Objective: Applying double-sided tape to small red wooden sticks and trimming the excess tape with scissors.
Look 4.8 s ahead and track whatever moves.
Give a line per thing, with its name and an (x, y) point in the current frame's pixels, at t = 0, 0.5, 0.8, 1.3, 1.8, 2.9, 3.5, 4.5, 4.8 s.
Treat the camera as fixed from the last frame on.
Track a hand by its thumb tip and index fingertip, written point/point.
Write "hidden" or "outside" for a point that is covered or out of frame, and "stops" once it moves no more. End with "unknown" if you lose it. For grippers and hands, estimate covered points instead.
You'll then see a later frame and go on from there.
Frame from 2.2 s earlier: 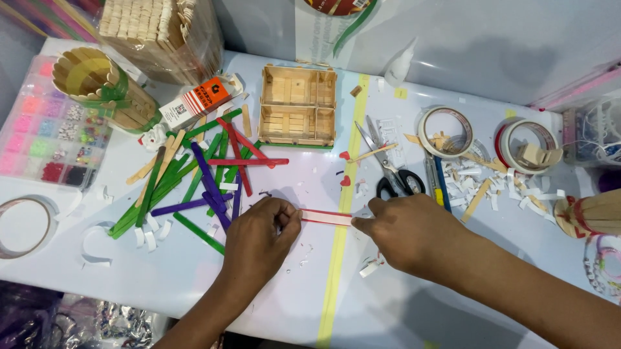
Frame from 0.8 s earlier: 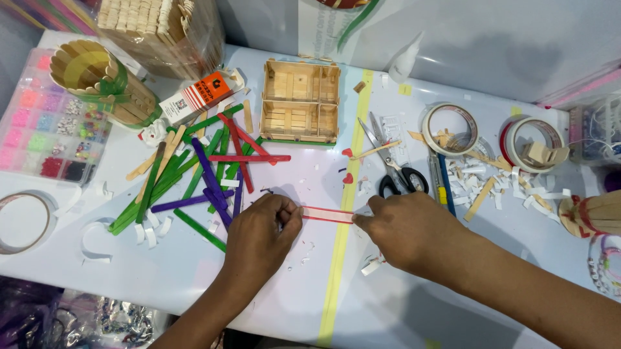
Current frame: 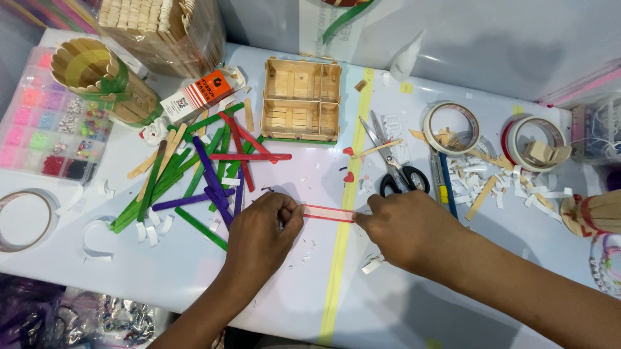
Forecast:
left hand: (297, 210)/(293, 217) (297, 212)/(293, 217) (295, 211)/(290, 214) (293, 212)/(282, 216) (293, 213)/(283, 216) (332, 218)/(351, 183) (330, 218)/(348, 184) (317, 223)/(328, 213) (294, 222)/(313, 190)
right hand: (385, 234)/(369, 225) (385, 233)/(367, 223) (386, 233)/(366, 222) (382, 225)/(367, 223) (382, 224)/(372, 224) (383, 224)/(370, 222) (384, 224)/(369, 218) (378, 219)/(368, 213) (366, 217)/(358, 210)

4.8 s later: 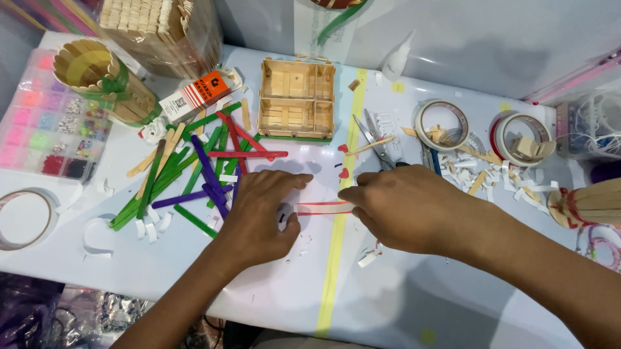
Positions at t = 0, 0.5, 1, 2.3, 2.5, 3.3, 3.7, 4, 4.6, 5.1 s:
pair of red wooden sticks: (322, 207) (322, 207) (325, 210) (330, 206) (330, 206) (325, 219) (318, 218) (319, 217) (324, 217) (304, 219)
left hand: (291, 216)/(309, 185) (286, 215)/(300, 199) (296, 224)/(303, 218) (325, 212)/(341, 174) (325, 214)/(341, 175) (285, 217)/(294, 184) (321, 254)/(328, 227) (355, 270)/(335, 221) (359, 271)/(326, 218) (359, 276)/(326, 274)
right hand: (361, 209)/(352, 203) (359, 207)/(351, 204) (361, 208)/(352, 210) (362, 210)/(354, 208) (361, 209)/(354, 208) (351, 215)/(333, 201) (340, 212)/(335, 207) (338, 211)/(334, 211) (382, 213)/(372, 228) (351, 201)/(337, 223)

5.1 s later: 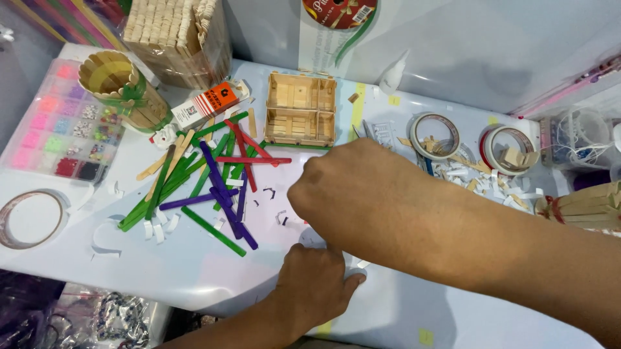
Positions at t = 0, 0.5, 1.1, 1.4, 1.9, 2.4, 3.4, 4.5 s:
pair of red wooden sticks: (307, 222) (330, 220) (338, 218) (341, 217) (343, 216) (328, 212) (315, 212) (313, 213)
left hand: (360, 276)/(327, 275) (352, 262)/(331, 215) (332, 223)/(333, 212) (335, 220)/(336, 214) (336, 220)/(339, 211) (316, 218)/(320, 213) (284, 218)/(294, 202) (280, 224)/(282, 215)
right hand: (355, 198)/(342, 218) (384, 193)/(409, 207) (461, 200)/(438, 190) (469, 205)/(448, 189) (464, 200)/(444, 190) (462, 202)/(438, 186) (461, 197)/(436, 183) (456, 199)/(432, 182)

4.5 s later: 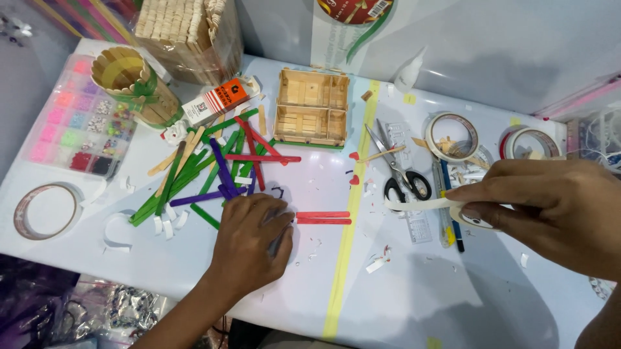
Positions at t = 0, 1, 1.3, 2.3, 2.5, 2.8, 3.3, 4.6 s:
cream tape roll: (472, 217) (471, 215) (468, 214) (455, 221) (444, 218) (437, 218) (439, 221) (440, 222)
left hand: (288, 227)/(291, 218) (334, 222)/(332, 214) (334, 220)/(334, 214) (320, 196)/(324, 207) (320, 201)/(320, 218) (325, 211)/(322, 217) (327, 204)/(321, 219) (323, 211)/(323, 222)
right hand: (475, 208)/(448, 190) (476, 204)/(448, 189) (471, 206)/(447, 190) (416, 215)/(392, 206) (404, 218)/(381, 209) (395, 219)/(372, 210) (393, 222)/(369, 210) (397, 222)/(374, 214)

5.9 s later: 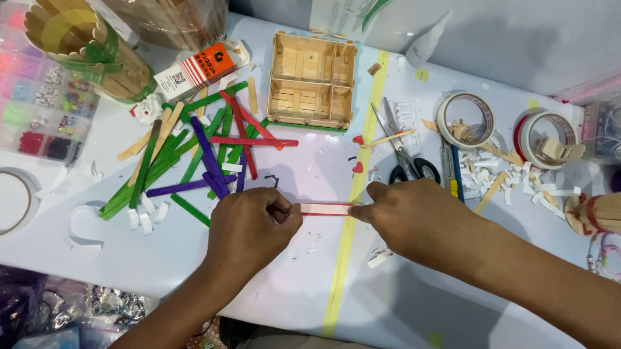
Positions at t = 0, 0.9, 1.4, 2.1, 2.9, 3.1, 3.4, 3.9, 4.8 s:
pair of red wooden sticks: (324, 208) (324, 208) (324, 208) (327, 212) (353, 215) (354, 217) (361, 226) (352, 218) (354, 223)
cream tape roll: hidden hidden hidden hidden (452, 226) (453, 225) (445, 209) (438, 206) (386, 232)
left hand: (294, 210)/(286, 222) (292, 213)/(290, 218) (284, 208)/(275, 213) (316, 252)/(304, 206) (336, 224)/(358, 203) (348, 221)/(366, 201) (351, 221)/(368, 202) (353, 220)/(360, 210) (361, 231)/(374, 229)
right hand: (395, 216)/(356, 214) (385, 226)/(375, 224) (382, 224)/(377, 222) (383, 218)/(376, 229) (371, 192)/(380, 216) (373, 174)/(397, 199) (382, 162)/(369, 186) (378, 168)/(368, 181) (350, 179)/(331, 188)

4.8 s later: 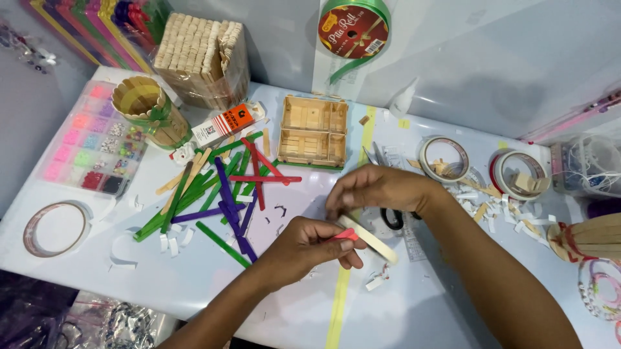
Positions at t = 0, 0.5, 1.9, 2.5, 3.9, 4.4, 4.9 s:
pair of red wooden sticks: (344, 236) (343, 243) (352, 193) (363, 199) (346, 200) stops
cream tape roll: (368, 238) (368, 231) (376, 280) stops
left hand: (352, 244)/(364, 245) (356, 240)/(374, 231) (351, 196)/(352, 199) (362, 216)/(365, 219) (353, 195)/(338, 220) (350, 198)/(349, 215) (352, 194)/(357, 209)
right hand: (342, 202)/(328, 212) (377, 247)/(365, 211) (362, 237)/(372, 216) (368, 237)/(375, 229) (353, 236)/(349, 219) (353, 235)/(346, 219) (382, 232)/(382, 215)

